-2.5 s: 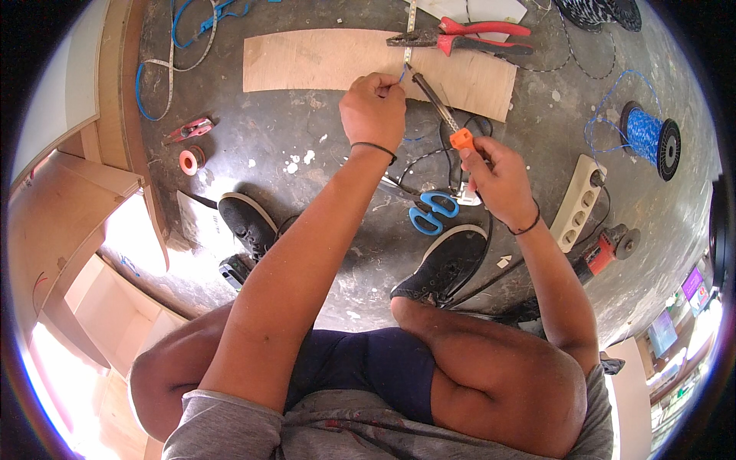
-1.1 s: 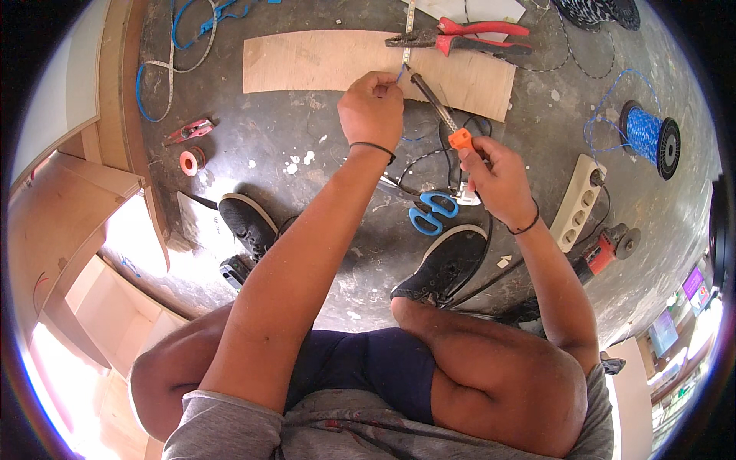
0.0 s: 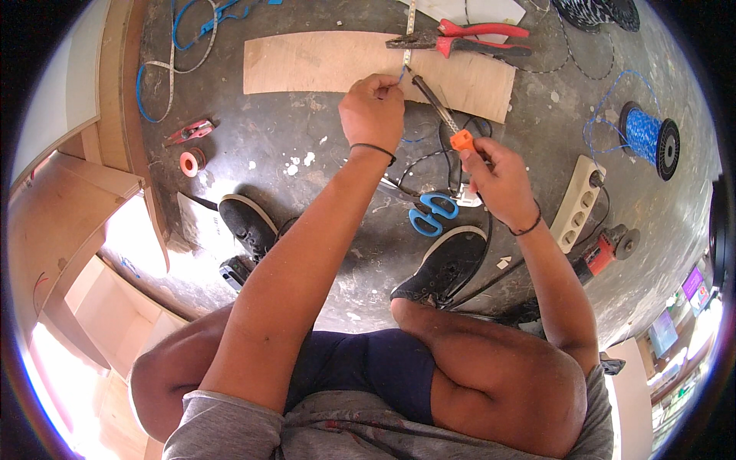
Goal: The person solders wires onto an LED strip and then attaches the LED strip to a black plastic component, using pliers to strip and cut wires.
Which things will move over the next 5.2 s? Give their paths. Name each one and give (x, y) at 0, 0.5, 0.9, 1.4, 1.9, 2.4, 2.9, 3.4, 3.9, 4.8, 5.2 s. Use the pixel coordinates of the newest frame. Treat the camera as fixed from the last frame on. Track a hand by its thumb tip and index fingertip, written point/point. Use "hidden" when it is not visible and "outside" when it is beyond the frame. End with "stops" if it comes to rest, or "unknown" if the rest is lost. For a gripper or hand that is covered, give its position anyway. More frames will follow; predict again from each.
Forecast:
orange-handled soldering iron: (461, 140) (463, 139) (467, 138) (478, 142) (479, 143) (480, 142) (480, 142) (483, 142) (492, 138) (521, 137) (522, 141)
short blue wire: (401, 78) (401, 78) (401, 78) (400, 78) (401, 73) (401, 72) (401, 73) (400, 75) (397, 106) stops
short black-and-white wire: (416, 161) (416, 161) (416, 161) (416, 161) (416, 161) (416, 161) (416, 161) (416, 161) (416, 161) (416, 161) (439, 163)
right hand: (465, 152)/(466, 158) (467, 151)/(467, 156) (470, 152)/(470, 156) (481, 154)/(480, 158) (482, 156)/(482, 157) unknown

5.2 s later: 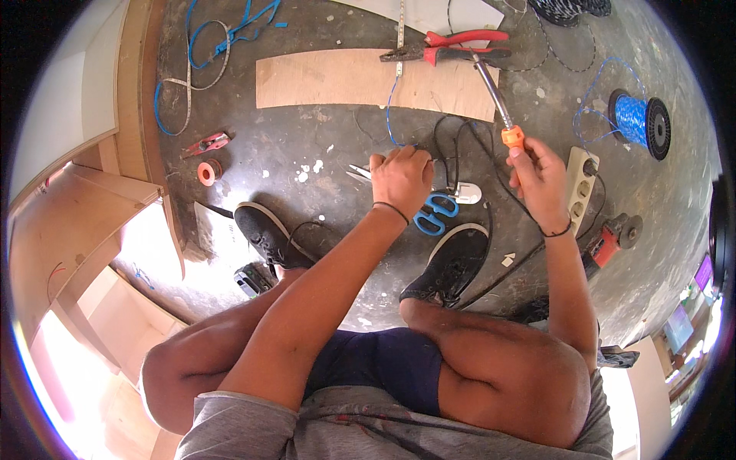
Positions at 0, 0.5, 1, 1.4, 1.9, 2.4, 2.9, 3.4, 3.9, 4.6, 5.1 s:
orange-handled soldering iron: (512, 137) (513, 133) (507, 138) (494, 143) (484, 143) (474, 140) (476, 139) (475, 139) (468, 138) stops
short black-and-white wire: (432, 160) (410, 131) (406, 126) (399, 124) (394, 100) (387, 96) (392, 91) stops
left hand: (427, 165)/(426, 161) (411, 144)/(408, 147) (409, 138)/(405, 130) (404, 120)/(403, 116) (399, 111)/(392, 107) (393, 109)/(388, 108) (391, 102)/(386, 101) (388, 102)/(385, 98) (393, 101)/(388, 101) stops
right hand: (512, 149)/(510, 146) (514, 146)/(511, 143) (507, 151)/(506, 150) (496, 155)/(496, 155) (485, 156)/(487, 155) (478, 153)/(483, 151) (478, 152)/(484, 151) (477, 152)/(483, 150) (472, 152)/(478, 148) stops

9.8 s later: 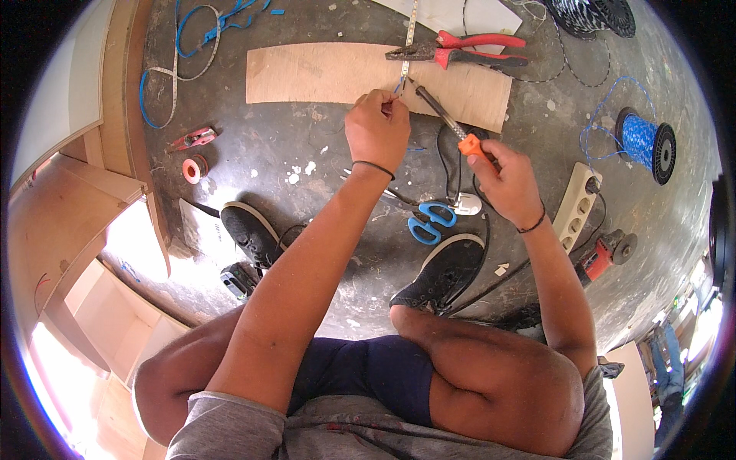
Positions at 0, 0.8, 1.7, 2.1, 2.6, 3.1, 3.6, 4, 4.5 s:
orange-handled soldering iron: (469, 145) (478, 145) (548, 140) stops
left hand: (397, 101)/(394, 101) (398, 102)/(393, 102) (399, 102)/(393, 101) (398, 104)/(393, 107) (398, 105)/(393, 108) (398, 105)/(391, 104) (396, 106)/(391, 107) (397, 114)/(389, 117) (399, 114)/(388, 116)
right hand: (471, 159)/(480, 158) (479, 159)/(486, 160) (542, 147)/(544, 146) stops

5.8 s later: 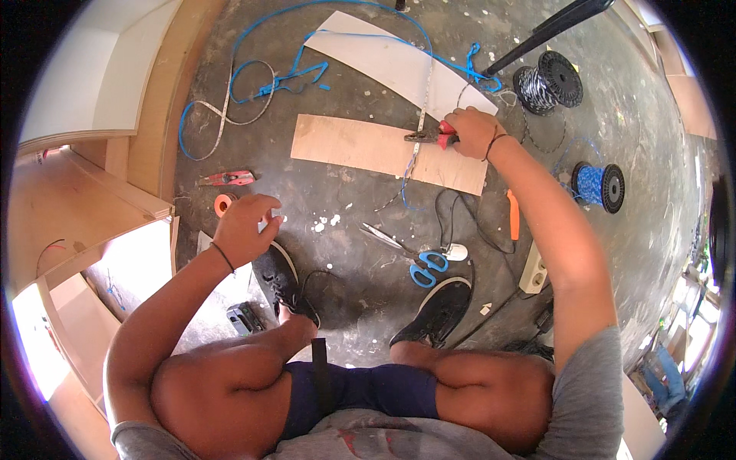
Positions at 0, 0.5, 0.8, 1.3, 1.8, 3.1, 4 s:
red-handled pliers: (444, 136) (467, 92) (462, 91) (482, 97) stops
white LED strip: (423, 113) (423, 113) (423, 113) (419, 121) (449, 68) (475, 34) (540, 152)
short blue wire: (404, 195) (404, 195) (404, 195) (404, 195) (468, 131) (502, 145) (553, 171)
short black-and-white wire: (388, 202) (388, 202) (388, 202) (388, 202) hidden (492, 146) (529, 155)
left hand: (276, 220)/(275, 209) (277, 200)/(274, 188) (379, 132)/(375, 124) (426, 122)/(416, 126) (445, 59)/(443, 63) outside (496, 158)/(494, 142)
right hand: (459, 142)/(449, 126) (461, 105)/(473, 98) (459, 94)/(471, 94) (493, 154)/(501, 145) (507, 161)/(508, 150) (518, 184)/(527, 178) (582, 199)/(589, 192)

